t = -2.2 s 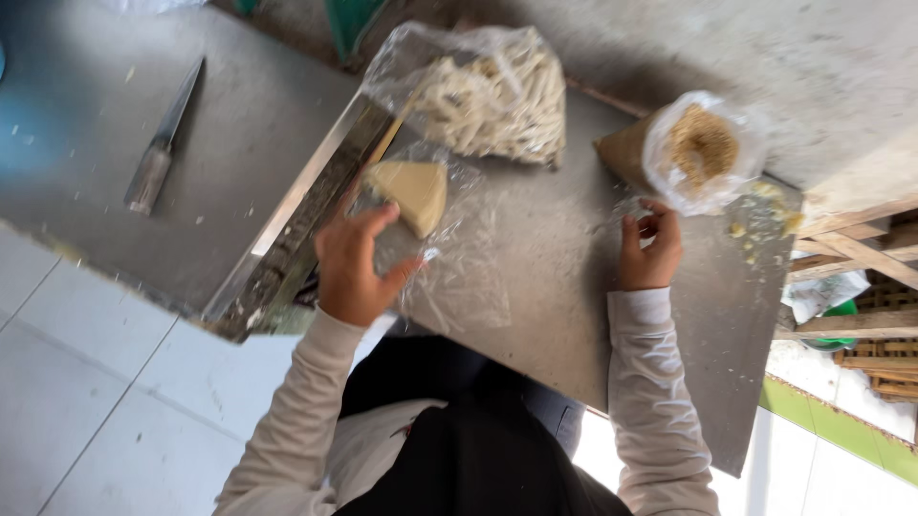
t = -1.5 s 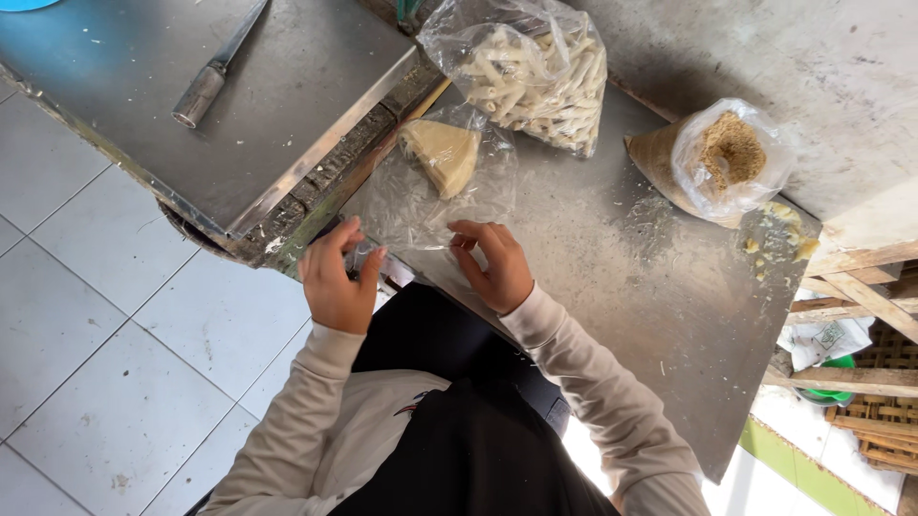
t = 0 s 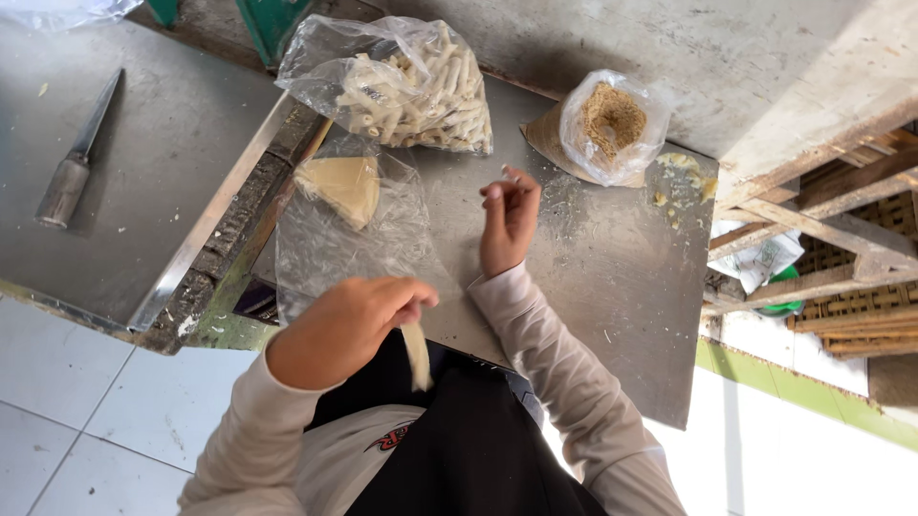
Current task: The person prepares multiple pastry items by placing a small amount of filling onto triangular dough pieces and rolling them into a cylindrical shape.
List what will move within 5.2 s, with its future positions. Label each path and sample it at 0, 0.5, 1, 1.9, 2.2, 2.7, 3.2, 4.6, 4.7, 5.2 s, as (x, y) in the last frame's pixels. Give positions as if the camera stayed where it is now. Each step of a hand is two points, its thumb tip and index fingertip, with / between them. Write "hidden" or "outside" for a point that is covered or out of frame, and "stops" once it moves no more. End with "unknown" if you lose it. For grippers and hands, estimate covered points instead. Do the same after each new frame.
triangular dough wrapper: (416, 353) (554, 222) (541, 262) (539, 264) (533, 257) (533, 254) stops
small clear plastic spoon: hidden hidden hidden hidden hidden (634, 159) (628, 133) (607, 256) (648, 216) (629, 111)
left hand: (415, 312)/(425, 300) (541, 201)/(557, 189) (515, 263)/(524, 259) (514, 263)/(522, 254) (512, 261)/(523, 237) (511, 265)/(516, 238) (509, 254)/(520, 231) (512, 247)/(519, 224) (513, 244)/(522, 224) (519, 255)/(526, 232)
right hand: (493, 188)/(506, 172) (606, 209)/(567, 204) (571, 259)/(581, 225) (575, 255)/(562, 227) (585, 263)/(563, 235) (617, 174)/(639, 152) (643, 133)/(636, 131) (625, 258)/(617, 260) (668, 221)/(655, 211) (592, 227)/(613, 192)

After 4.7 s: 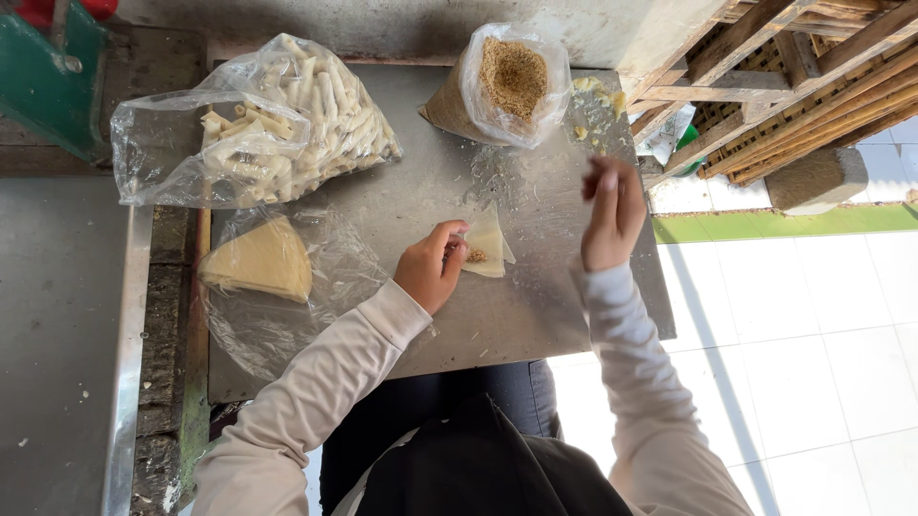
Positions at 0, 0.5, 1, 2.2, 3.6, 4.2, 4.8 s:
triangular dough wrapper: (485, 244) (486, 244) (483, 246) (480, 237) (486, 231) (490, 218) (502, 206)
small clear plastic spoon: (585, 175) (525, 64) stops
left hand: (462, 250)/(463, 227) (472, 258)/(471, 234) (463, 257)/(473, 234) (474, 248)/(471, 224) (474, 235)/(479, 222) (482, 214)/(469, 174) (481, 212)/(505, 190)
right hand: (609, 177)/(590, 169) (534, 203)/(544, 164) (508, 274)/(492, 246) (484, 249)/(490, 216) (491, 240)/(494, 212) (496, 219)/(509, 178) (536, 186)/(557, 156)

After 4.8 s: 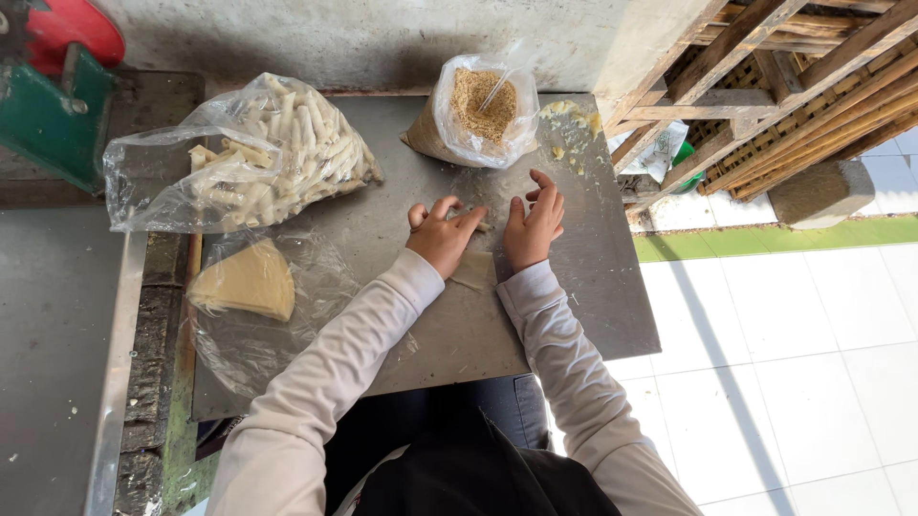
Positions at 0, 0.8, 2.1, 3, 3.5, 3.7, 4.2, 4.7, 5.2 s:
triangular dough wrapper: (480, 225) (212, 161) hidden hidden hidden hidden hidden hidden hidden
triangular dough wrapper: (475, 269) (475, 269) (482, 230) (442, 269) stops
small clear plastic spoon: (495, 90) (495, 90) (495, 90) (495, 90) (495, 90) (495, 90) (495, 90) (489, 88) (505, 70)
left hand: (460, 231)/(482, 210) (189, 176)/(144, 135) (484, 211)/(478, 178) (429, 302)/(413, 268) (421, 288)/(407, 256) (422, 288)/(409, 257) (416, 281)/(408, 258) stops
right hand: (515, 206)/(533, 176) (510, 208)/(522, 181) (582, 135)/(557, 127) (498, 236)/(470, 229) (498, 239)/(468, 223) (493, 252)/(453, 239) (536, 179)/(515, 174) (498, 86)/(472, 65) (511, 54)/(488, 26)

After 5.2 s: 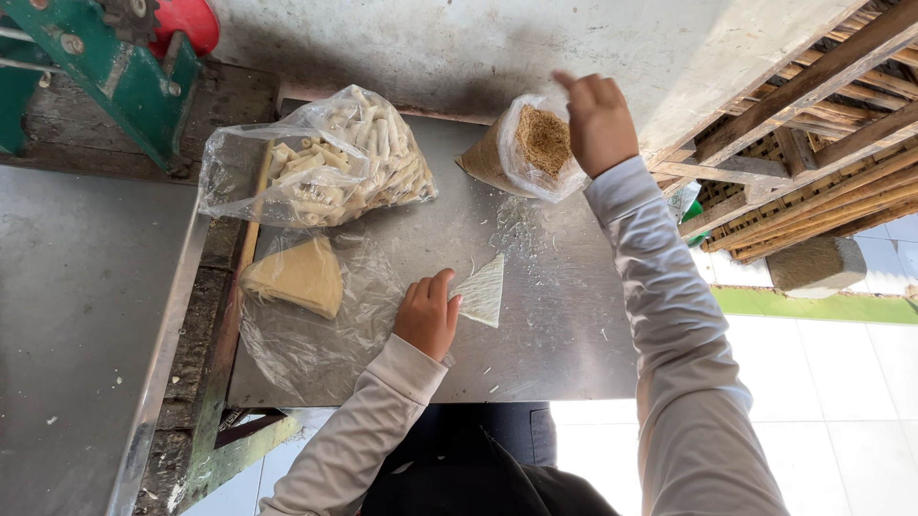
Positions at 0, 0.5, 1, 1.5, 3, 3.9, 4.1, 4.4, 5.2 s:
small clear plastic spoon: (568, 115) (578, 144) (574, 155) (559, 192) (608, 200) hidden hidden hidden hidden
left hand: (460, 299)/(450, 272) (456, 297)/(448, 272) (455, 298)/(449, 271) (459, 297)/(445, 266) (459, 301)/(462, 274) (469, 303)/(471, 271) (465, 300)/(470, 272) (452, 310)/(471, 280) (466, 295)/(473, 271)
right hand: (576, 101)/(560, 74) (593, 127)/(613, 97) (590, 133)/(610, 113) (592, 188)/(602, 171) (607, 192)/(640, 191) (491, 315)/(497, 287) (477, 309)/(483, 279) (479, 311)/(499, 272) (478, 301)/(501, 265)

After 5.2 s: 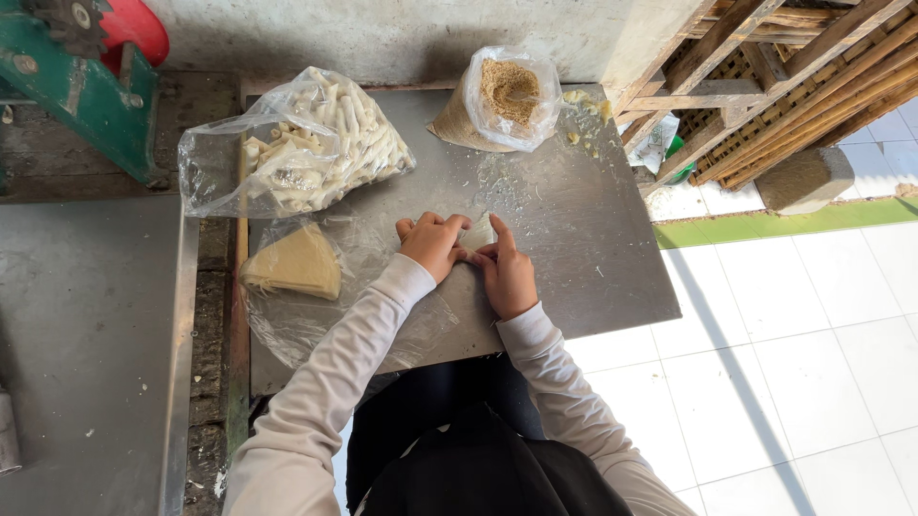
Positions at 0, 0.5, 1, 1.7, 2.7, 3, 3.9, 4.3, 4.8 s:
triangular dough wrapper: (475, 239) (477, 239) (480, 233) (480, 232) (488, 220) (492, 192) (309, 125) hidden hidden
left hand: (465, 252)/(468, 228) (462, 244)/(474, 225) (474, 252)/(463, 227) (471, 238)/(473, 224) (484, 213)/(463, 177) (486, 190)/(463, 156) (288, 125)/(287, 96) (311, 213)/(278, 192) (340, 381)/(333, 361)
right hand: (478, 255)/(494, 216) (481, 249)/(491, 218) (481, 250)/(497, 222) (480, 245)/(493, 217) (499, 216)/(514, 178) (505, 188)/(518, 159) (509, 183)/(520, 159) (503, 186)/(511, 163) (420, 345)/(398, 295)

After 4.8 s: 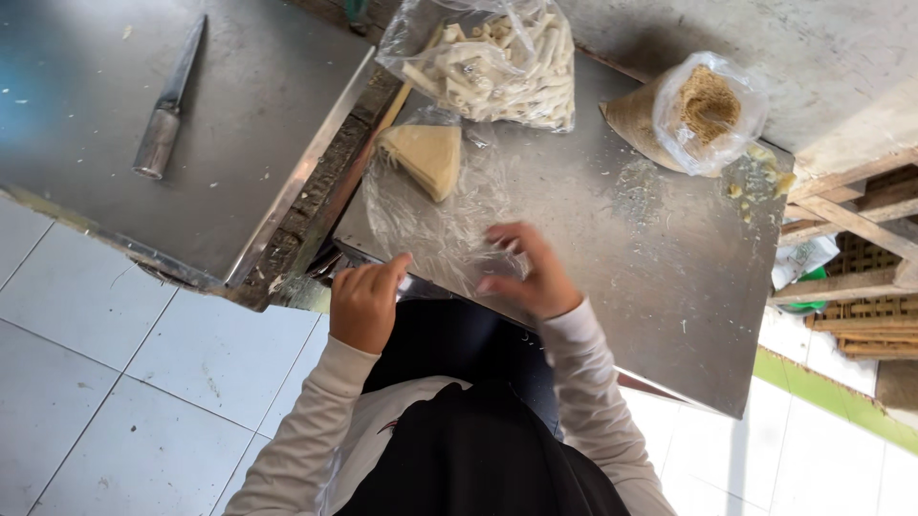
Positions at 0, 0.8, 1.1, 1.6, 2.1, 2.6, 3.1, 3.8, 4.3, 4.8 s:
clear plastic bag of dough wrappers: (433, 201) (428, 187) (422, 184) (422, 179) (423, 176) (414, 174) (419, 191) (422, 194) (448, 217) (448, 217)
small stack of triangular dough wrappers: hidden hidden hidden hidden hidden (430, 152) (421, 169) (528, 265) (546, 192) (536, 184)
left hand: (400, 277)/(405, 257) (413, 275)/(408, 252) (364, 251)/(356, 237) (458, 242)/(466, 222) (452, 193)/(455, 187) (433, 176)/(433, 147) (426, 191)/(425, 194) (505, 219)/(542, 209) (522, 203)/(534, 199) (539, 129)/(543, 110)
right hand: (481, 291)/(490, 237) (459, 256)/(459, 218) (454, 242)/(454, 205) (467, 199)/(474, 160) (465, 194)/(473, 154) (463, 197)/(470, 160) (467, 194)/(477, 161) (531, 292)/(543, 258) (589, 346)/(599, 325) (526, 215)/(533, 170)

